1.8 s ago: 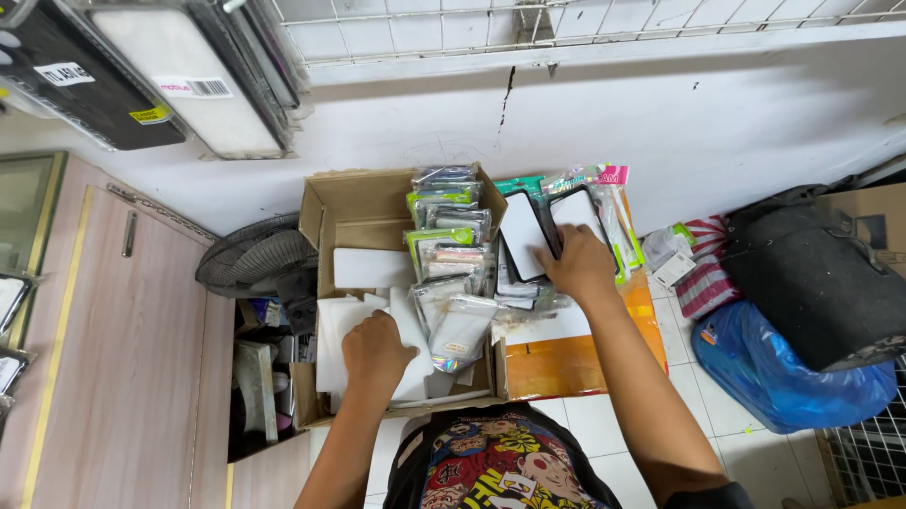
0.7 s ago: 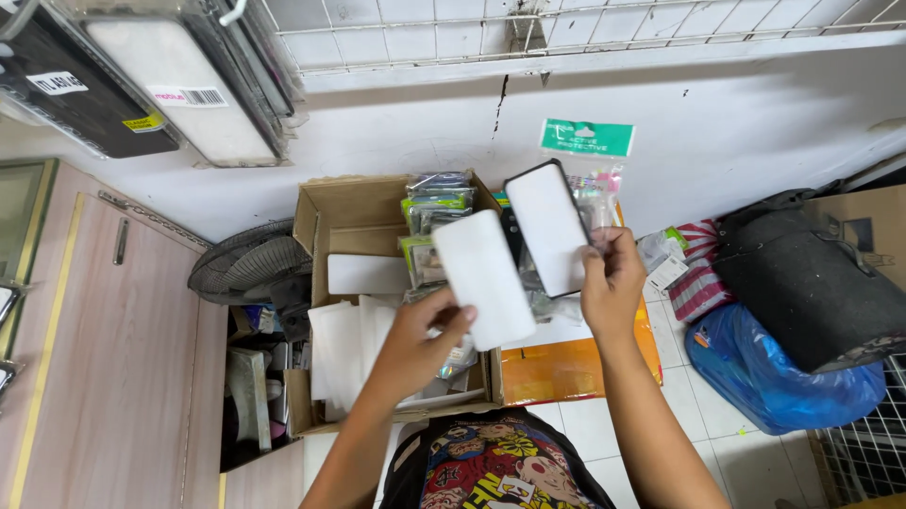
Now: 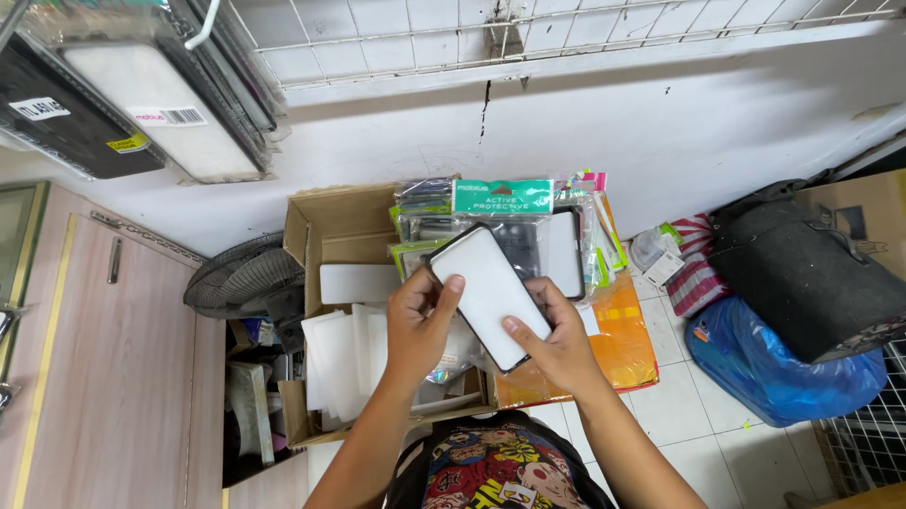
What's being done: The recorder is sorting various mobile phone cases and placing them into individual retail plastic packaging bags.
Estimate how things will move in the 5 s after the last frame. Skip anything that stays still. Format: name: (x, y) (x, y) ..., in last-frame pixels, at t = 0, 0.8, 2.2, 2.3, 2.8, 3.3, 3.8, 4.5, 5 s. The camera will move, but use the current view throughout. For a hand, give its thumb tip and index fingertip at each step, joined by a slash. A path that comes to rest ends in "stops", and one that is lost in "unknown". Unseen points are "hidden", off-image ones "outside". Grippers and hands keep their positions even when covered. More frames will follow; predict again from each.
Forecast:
black-rimmed phone case: (490, 297) (491, 288) (519, 313) (521, 312) (478, 308) (454, 299) (451, 270) (503, 251) (518, 270)
clear bag with teal header: (504, 243) (443, 252) (366, 276) (370, 271) (386, 255) (416, 265) (441, 254) (500, 240) (521, 253)
white foam insert: (490, 297) (491, 288) (519, 313) (521, 312) (478, 308) (454, 299) (451, 270) (503, 251) (518, 270)
left hand: (458, 279)/(462, 285) (485, 332)/(485, 302) (420, 283)/(413, 270) (430, 286)/(422, 275) (421, 280)/(424, 231) (448, 283)/(460, 254) (477, 305)/(480, 285) (487, 332)/(477, 334) (484, 326)/(464, 319)
right hand: (506, 320)/(513, 300) (517, 308)/(523, 296) (554, 320)/(556, 312) (552, 321)/(554, 314) (524, 323)/(518, 316) (508, 357)/(526, 319) (509, 360)/(505, 295) (529, 325)/(528, 312) (529, 329)/(571, 331)

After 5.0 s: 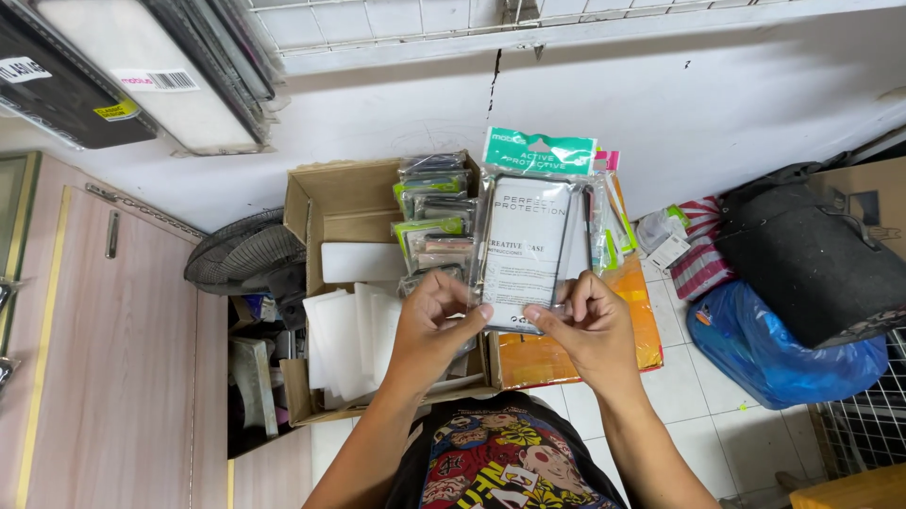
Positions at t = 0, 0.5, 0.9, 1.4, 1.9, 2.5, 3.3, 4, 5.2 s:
black-rimmed phone case: (524, 252) (528, 217) (488, 305) (438, 316) (444, 306) (452, 317) stops
clear bag with teal header: (528, 233) (510, 198) (474, 309) (439, 325) (444, 314) (452, 321) stops
white foam insert: (524, 252) (528, 217) (488, 305) (439, 316) (445, 307) (450, 316) stops
dark-rimmed bumper phone case: (569, 229) (569, 229) (569, 229) (569, 229) (569, 229) (591, 222) (546, 235) (519, 254) (501, 253)
clear bag with holographic header: hidden hidden hidden (568, 207) (568, 207) (585, 211) (546, 219) (512, 249) (509, 250)
white foam insert: hidden hidden hidden hidden hidden (402, 325) (509, 218) (509, 250) (506, 266)
white foam sheet: hidden hidden hidden hidden hidden hidden (491, 281) (510, 284) (346, 290)
left hand: (487, 309)/(467, 301) (445, 343)/(435, 299) (377, 289)/(374, 277) (404, 300)/(400, 272) (433, 310)/(412, 277) (406, 337)/(372, 314) (473, 296)/(472, 297) (478, 297)/(474, 300) (369, 299)/(345, 300)
right hand: (533, 313)/(578, 316) (572, 276)/(583, 248) (532, 291)/(530, 269) (445, 317)/(434, 294) (458, 305)/(466, 279) (585, 232)/(619, 227) (561, 236)/(566, 226) (513, 280)/(520, 252) (519, 274)/(517, 257)

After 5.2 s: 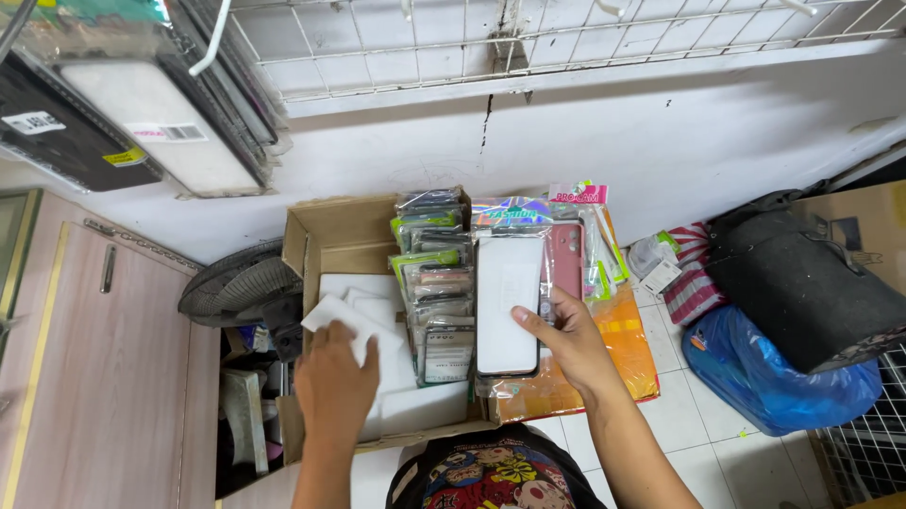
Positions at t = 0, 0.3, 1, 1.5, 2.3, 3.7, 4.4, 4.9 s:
dark-rimmed bumper phone case: (507, 304) (482, 323) (497, 314) (551, 328) (557, 326) (508, 336) (492, 294) (484, 290)
clear bag with holographic header: (510, 290) (476, 308) (458, 265) (393, 268) (386, 308) (441, 286) (481, 278) (478, 281)
white foam insert: (507, 304) (482, 323) (497, 314) (551, 328) (557, 326) (508, 336) (492, 294) (484, 290)
left hand: (372, 337)/(348, 338) (465, 320)/(472, 314) (490, 338)/(482, 300) (439, 304)/(444, 296) (441, 311)/(441, 280) (502, 339)/(496, 316) (503, 326)/(501, 294) (470, 306)/(476, 284)
right hand: (520, 312)/(517, 294) (496, 331)/(497, 310) (502, 333)/(519, 325) (566, 332)/(569, 317) (568, 335)/(576, 295) (526, 342)/(553, 309) (511, 368)/(535, 289) (515, 369)/(518, 334)

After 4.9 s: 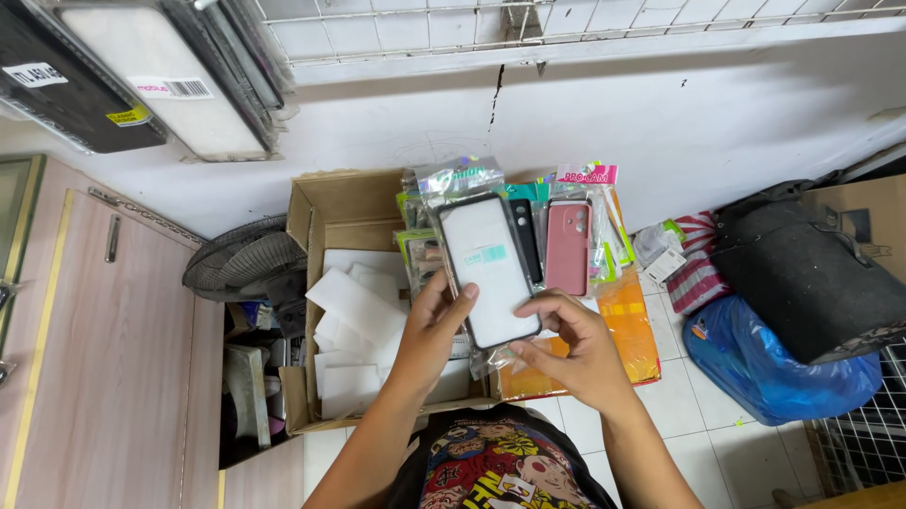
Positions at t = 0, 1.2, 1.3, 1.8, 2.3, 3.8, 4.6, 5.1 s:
dark-rimmed bumper phone case: (487, 271) (486, 270) (489, 273) (509, 285) (480, 279) hidden hidden hidden
clear bag with holographic header: (481, 262) (475, 257) (479, 260) (501, 266) (456, 269) hidden hidden hidden
white foam insert: (487, 271) (486, 270) (489, 273) (509, 285) (480, 279) hidden hidden hidden
pink phone case: (568, 246) (568, 246) (568, 246) (568, 246) (568, 246) (570, 247) (504, 294) (491, 291)
clear bag with pink header: (580, 222) (580, 222) (580, 222) (580, 222) (580, 222) (581, 225) (517, 236) (497, 240)
white foam insert: hidden hidden hidden hidden hidden (468, 298) (504, 293) (491, 291)
left hand: (472, 287)/(478, 265) (486, 295)/(487, 276) (492, 297)/(491, 275) (508, 319)/(509, 297) (480, 324)/(475, 309) (456, 330)/(452, 327) (514, 319)/(474, 314) (479, 286)/(475, 272)
right hand: (516, 351)/(521, 317) (535, 354)/(529, 335) (528, 353)/(530, 335) (520, 327)/(545, 317) (524, 324)/(535, 304) (586, 234)/(599, 236) (527, 277)/(527, 274) (511, 303)/(532, 270)

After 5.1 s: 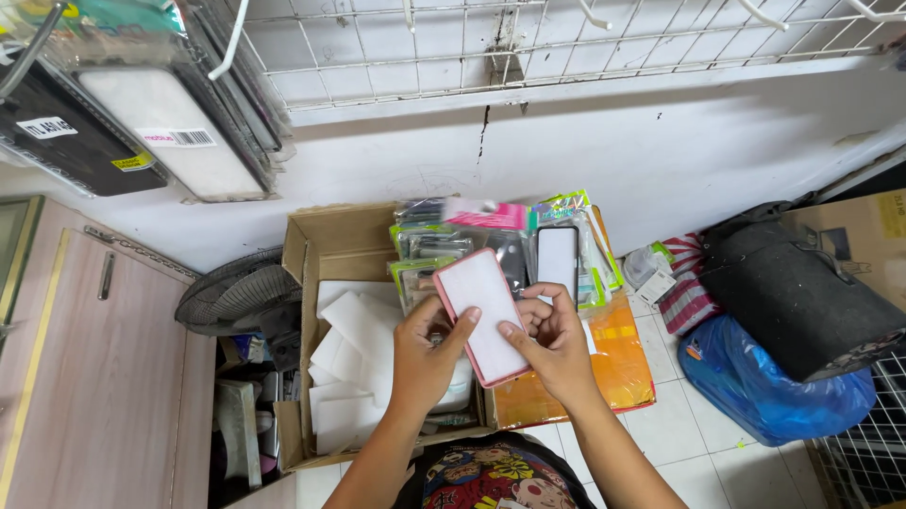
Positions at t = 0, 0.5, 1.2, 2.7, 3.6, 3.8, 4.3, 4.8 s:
pink phone case: (486, 317) (492, 318) (525, 338) (511, 332) (462, 281) (468, 287) (442, 300) (454, 302)
clear bag with pink header: (488, 269) (463, 281) (373, 280) (450, 271) (448, 258) (461, 265) (430, 287) (447, 289)
white foam insert: (486, 317) (492, 318) (525, 338) (511, 332) (462, 281) (468, 287) (442, 300) (454, 302)
left hand: (474, 312)/(469, 299) (473, 330)/(475, 310) (404, 299)/(376, 289) (459, 323)/(379, 279) (484, 330)/(469, 287) (459, 323)/(466, 297) (432, 288)/(466, 263) (450, 297)/(477, 282)
right hand: (505, 329)/(524, 295) (504, 340)/(510, 331) (539, 349)/(543, 332) (530, 340)/(558, 333) (509, 344)/(513, 313) (500, 358)/(497, 328) (485, 363)/(501, 308) (504, 391)/(493, 332)

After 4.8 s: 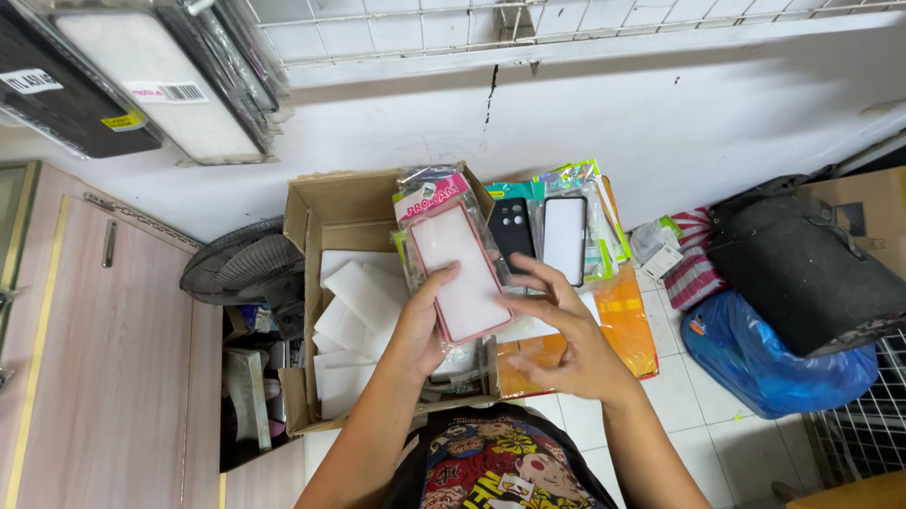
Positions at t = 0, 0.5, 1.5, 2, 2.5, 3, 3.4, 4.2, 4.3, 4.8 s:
white foam sheet: (367, 298) (367, 298) (367, 298) (367, 298) (367, 298) (367, 298) (379, 307) (365, 295) (354, 296) (514, 301)
pink phone case: (459, 273) (501, 246) (492, 262) (474, 271) (474, 340) (459, 359) (459, 359) (459, 359) (459, 359) hidden
clear bag with pink header: (452, 259) (501, 239) (488, 244) (460, 249) (471, 344) (459, 366) (459, 366) (459, 366) (459, 366) hidden
white foam insert: (459, 273) (501, 246) (492, 262) (474, 271) (474, 340) (459, 359) (459, 359) (459, 359) (459, 359) hidden
slim black-rimmed phone case: (563, 240) (563, 240) (563, 240) (563, 240) (563, 240) (563, 240) (563, 240) (584, 242) (584, 245) (513, 299)
clear bag with holographic header: (565, 225) (565, 225) (565, 225) (565, 225) (565, 225) (565, 225) (565, 225) (589, 225) (593, 227) (511, 277)
left hand: (454, 266)/(482, 252) (500, 323)/(440, 245) (485, 322)/(449, 344) (489, 326)/(485, 305) (396, 356)/(386, 344) (391, 381)/(400, 352) (394, 333)/(358, 303) (354, 305)/(347, 280) (340, 297)/(334, 279) (499, 297)/(469, 243)
right hand: (508, 363)/(498, 303) (523, 310)/(527, 303) (532, 317)/(563, 327) (504, 325)/(509, 301) (479, 337)/(476, 307) (519, 269)/(534, 245) (576, 247)/(603, 238) (596, 238)/(605, 245) (598, 240)/(604, 246) (530, 285)/(522, 279)

